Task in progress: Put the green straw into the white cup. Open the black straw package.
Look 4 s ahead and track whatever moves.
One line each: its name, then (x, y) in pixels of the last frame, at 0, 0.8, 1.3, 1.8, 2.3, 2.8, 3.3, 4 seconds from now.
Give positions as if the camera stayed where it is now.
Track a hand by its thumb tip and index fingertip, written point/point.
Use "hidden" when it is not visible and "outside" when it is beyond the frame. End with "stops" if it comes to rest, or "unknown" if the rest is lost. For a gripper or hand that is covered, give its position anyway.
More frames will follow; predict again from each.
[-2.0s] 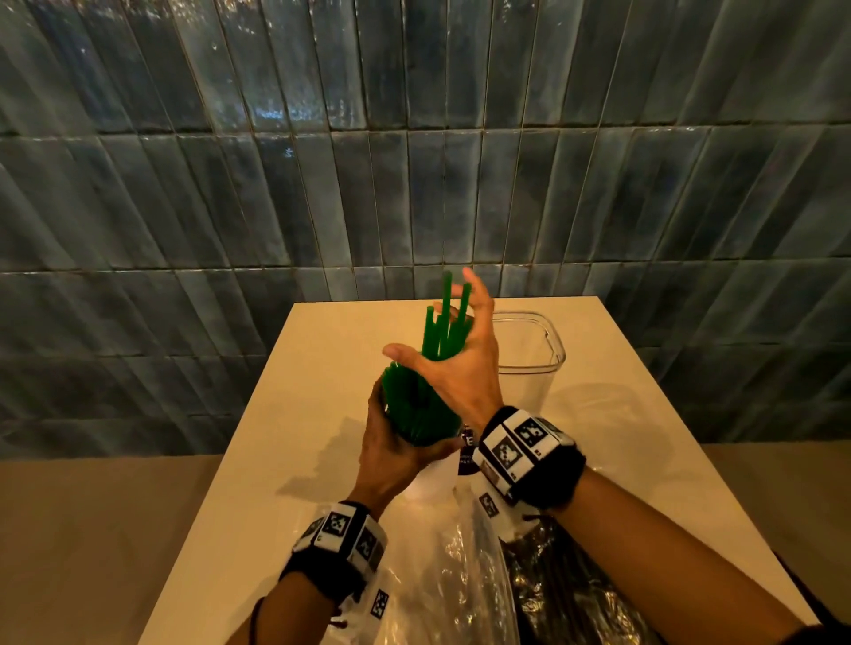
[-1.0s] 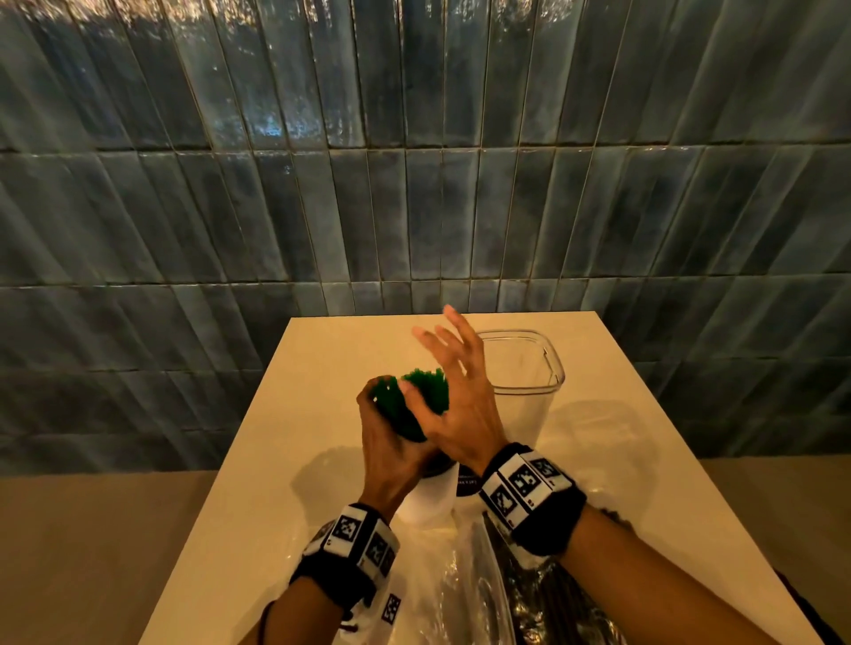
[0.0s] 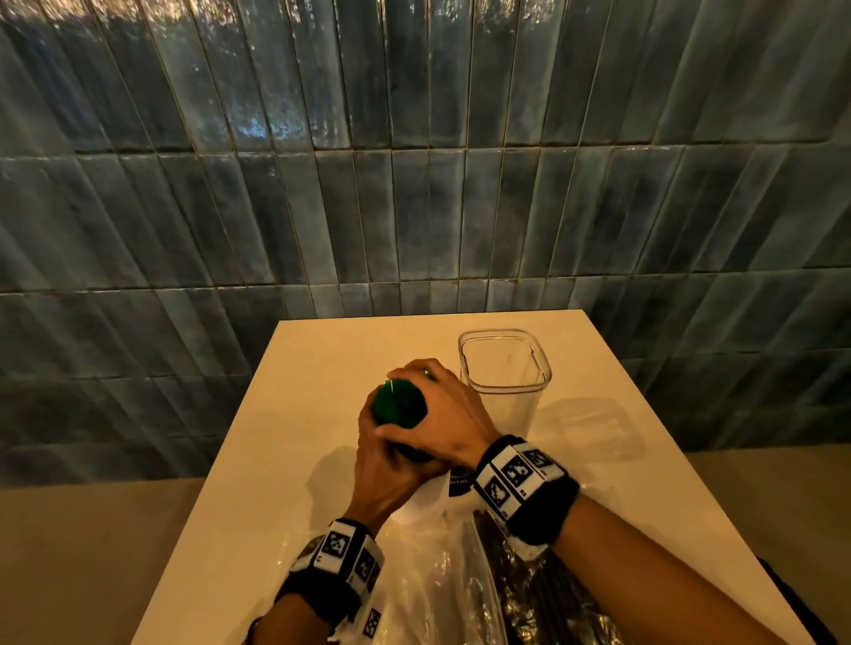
bunch of green straws: (399, 404) (397, 380) (412, 392) stops
empty clear plastic bag: (425, 588) (425, 588) (425, 588) (355, 643) outside outside stops
plastic package of black straws: (548, 596) (548, 596) (548, 596) outside outside outside outside outside
left hand: (456, 460)/(388, 390) (427, 408)/(391, 370) (400, 582)/(380, 501) outside/(318, 620) outside/(335, 605) (485, 569)/(448, 531) (513, 506)/(529, 509) (678, 488)/(666, 464)
right hand: (375, 430)/(388, 373) (381, 395)/(386, 349) (488, 446)/(488, 414) (575, 522)/(581, 498) (514, 522)/(518, 495) (563, 532)/(567, 515) (674, 524)/(647, 503) (684, 496)/(668, 481)

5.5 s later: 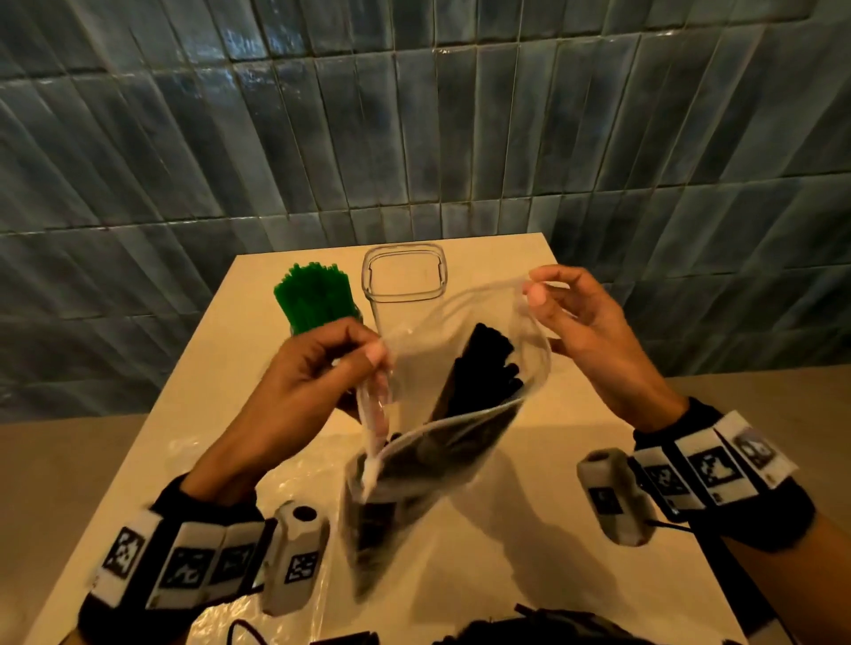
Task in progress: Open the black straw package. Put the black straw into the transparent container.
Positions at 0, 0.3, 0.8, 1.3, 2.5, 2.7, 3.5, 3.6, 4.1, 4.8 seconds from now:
plastic package of black straws: (432, 446) (414, 469) (404, 500) (422, 511) (430, 497) (432, 497) (450, 484) stops
bundle of black straws: hidden hidden hidden hidden (527, 442) (555, 431) (487, 382) (482, 383) (467, 335) (461, 145)
left hand: (388, 349)/(392, 369) (440, 379)/(436, 389) (516, 453)/(516, 460) (435, 462)/(422, 431) (446, 472)/(422, 435) (459, 482)/(422, 431) (503, 395)/(494, 347) (478, 392)/(472, 372) (496, 382)/(474, 373) (440, 305)/(376, 249)
right hand: (537, 295)/(527, 274) (490, 349)/(504, 319) (463, 465)/(461, 438) (454, 475)/(450, 437) (524, 450)/(528, 435) (585, 438)/(586, 423) (520, 379)/(523, 362) (502, 386)/(504, 358) (490, 261)/(467, 263) (494, 60)/(512, 43)

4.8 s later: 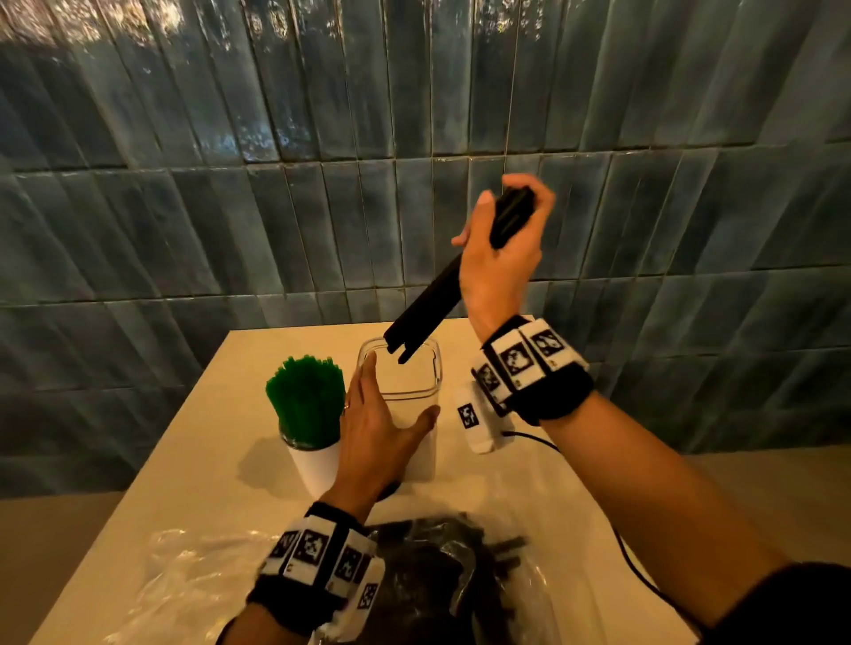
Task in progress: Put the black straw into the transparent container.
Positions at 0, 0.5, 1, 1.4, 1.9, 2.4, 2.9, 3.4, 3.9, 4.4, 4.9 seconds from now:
plastic package of black straws: (432, 588) (432, 588) (432, 588) (440, 643) (433, 644) (425, 642) (427, 637) (429, 644) stops
bundle of black straws: (459, 277) (418, 404) (419, 415) (419, 415) (419, 415) (419, 415) (419, 415) (419, 415) (419, 415) (419, 415) hidden
bundle of black straws: hidden hidden hidden hidden hidden hidden (574, 530) (548, 478) (453, 493) (447, 451) (420, 344)
left hand: (435, 407)/(372, 348) (426, 427)/(380, 367) (453, 599)/(435, 533) (450, 599)/(428, 538) (449, 597)/(437, 541) (448, 593)/(427, 533) (458, 613)/(440, 539) (498, 540)/(448, 437) (450, 533)/(445, 518) (472, 484)/(466, 483) (430, 415)/(371, 359)
right hand: (487, 197)/(504, 186) (402, 365)/(411, 366) (540, 508)/(534, 500) (486, 597)/(468, 555) (468, 562)/(462, 529) (468, 556)/(468, 528) (627, 528)/(617, 512) (591, 468)/(579, 455) (465, 417)/(457, 373) (412, 404)/(419, 429) (403, 269)/(416, 288)

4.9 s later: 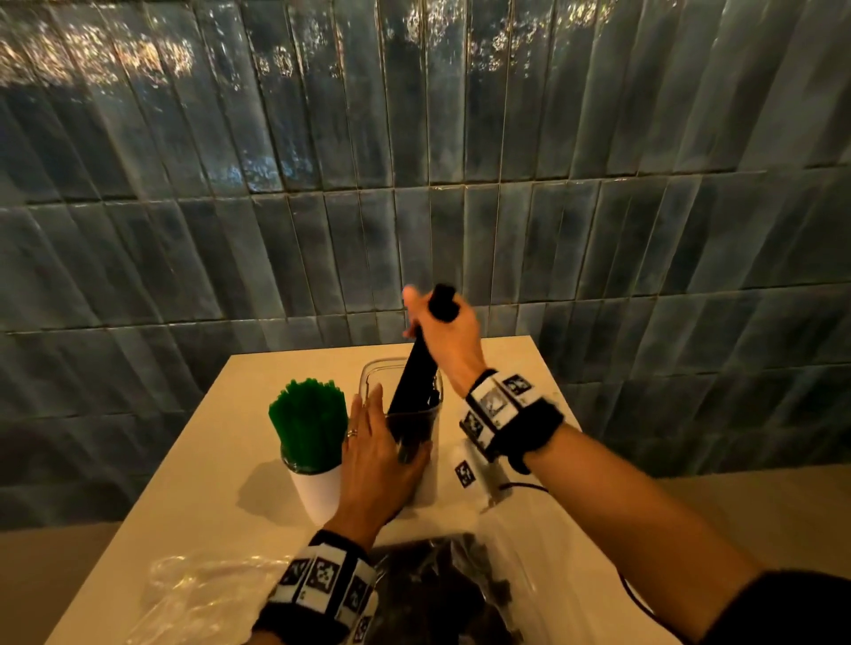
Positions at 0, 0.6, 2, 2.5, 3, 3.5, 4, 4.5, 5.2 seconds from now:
plastic package of black straws: (432, 598) (432, 598) (432, 598) (432, 598) (432, 598) outside outside stops
tall transparent container: (403, 428) (397, 430) (458, 513) (413, 446) (398, 444) stops
bundle of black straws: (420, 366) (413, 420) hidden hidden hidden hidden hidden hidden hidden
left hand: (431, 435)/(372, 381) (451, 464)/(398, 425) (477, 572)/(443, 495) (449, 479)/(384, 416) (436, 451)/(362, 405) (441, 549)/(390, 487) outside/(415, 570) stops
right hand: (403, 293)/(416, 312) (398, 388)/(396, 381) (433, 510)/(439, 517) (545, 480)/(530, 490) (540, 591)/(524, 578) (491, 614)/(486, 574) (479, 581)/(459, 540) (469, 564)/(462, 533) (530, 586)/(526, 578)

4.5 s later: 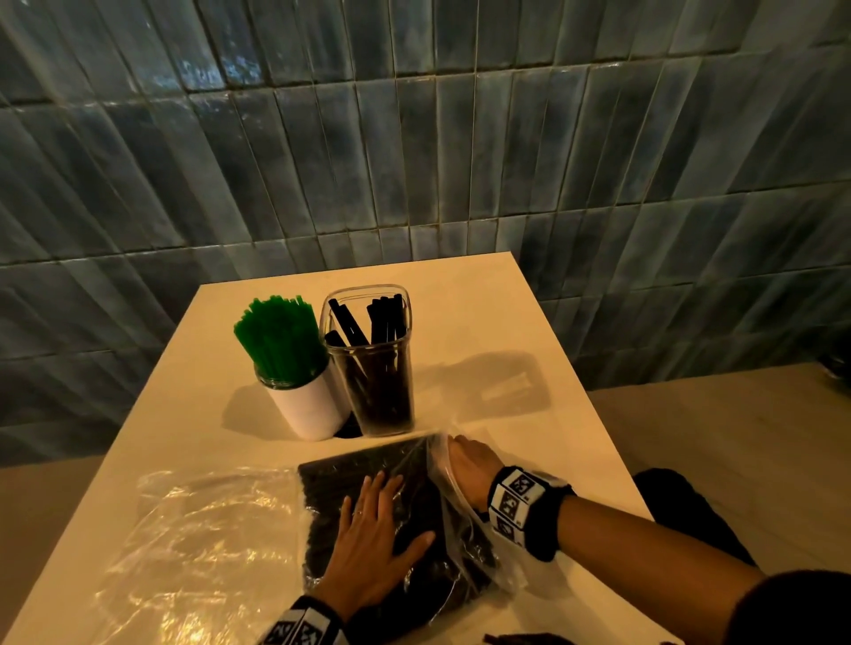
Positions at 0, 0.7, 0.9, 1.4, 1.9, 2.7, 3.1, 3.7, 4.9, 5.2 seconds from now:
bundle of black straws: hidden (486, 473) (541, 444) (485, 411) (429, 348) (388, 311) hidden hidden hidden hidden
left hand: (436, 534)/(399, 473) (435, 533)/(396, 469) (440, 536)/(403, 474) (465, 427)/(446, 382) (456, 397)/(433, 380) (397, 372)/(342, 329) (395, 379)/(340, 328) (403, 482)/(367, 419) (406, 514)/(376, 471) (404, 515)/(374, 473)
right hand: (446, 462)/(440, 436) (502, 476)/(499, 469) (589, 434)/(578, 435) (515, 394)/(509, 388) (431, 244)/(428, 278) (361, 245)/(369, 233) (368, 318)/(362, 300) (507, 444)/(494, 429) (456, 480)/(446, 459) (466, 485)/(454, 467)

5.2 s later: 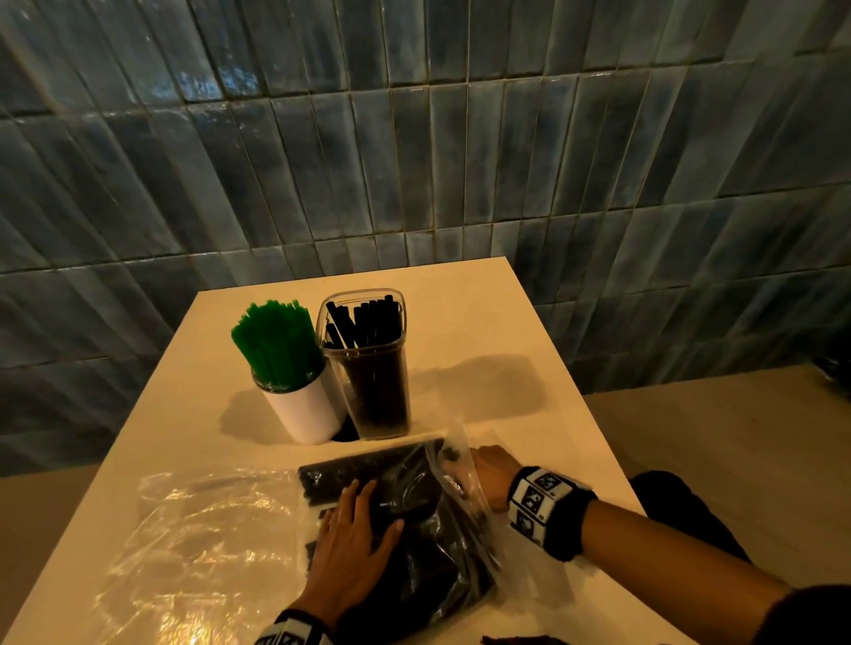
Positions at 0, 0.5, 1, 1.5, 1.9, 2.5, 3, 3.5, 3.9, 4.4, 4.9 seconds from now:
plastic package of black straws: (402, 537) (403, 534) (389, 514) stops
tall transparent container: (367, 364) (367, 364) (367, 364) (367, 364) (367, 354) (410, 366) (414, 371) (412, 370) (409, 372) (411, 382) (389, 380)
bundle of black straws: hidden (601, 392) (459, 398) (447, 353) (491, 341) (573, 288) (491, 318) (436, 350) (397, 372) hidden hidden
left hand: (400, 516)/(371, 476) (418, 509)/(380, 461) (446, 435)/(438, 437) (471, 425)/(420, 368) (416, 361)/(319, 363) (439, 413)/(375, 345) (442, 418)/(371, 344) (440, 418)/(367, 351) (432, 412)/(364, 360) (428, 424)/(364, 361) (417, 421)/(344, 366)
right hand: (462, 486)/(450, 469) (646, 378)/(623, 375) (462, 420)/(447, 346) (418, 306)/(422, 345) (479, 284)/(480, 312) (629, 201)/(603, 238) (504, 267)/(482, 286) (417, 331)/(467, 267) (388, 373)/(393, 338) (378, 393)/(371, 371) (508, 404)/(492, 396)

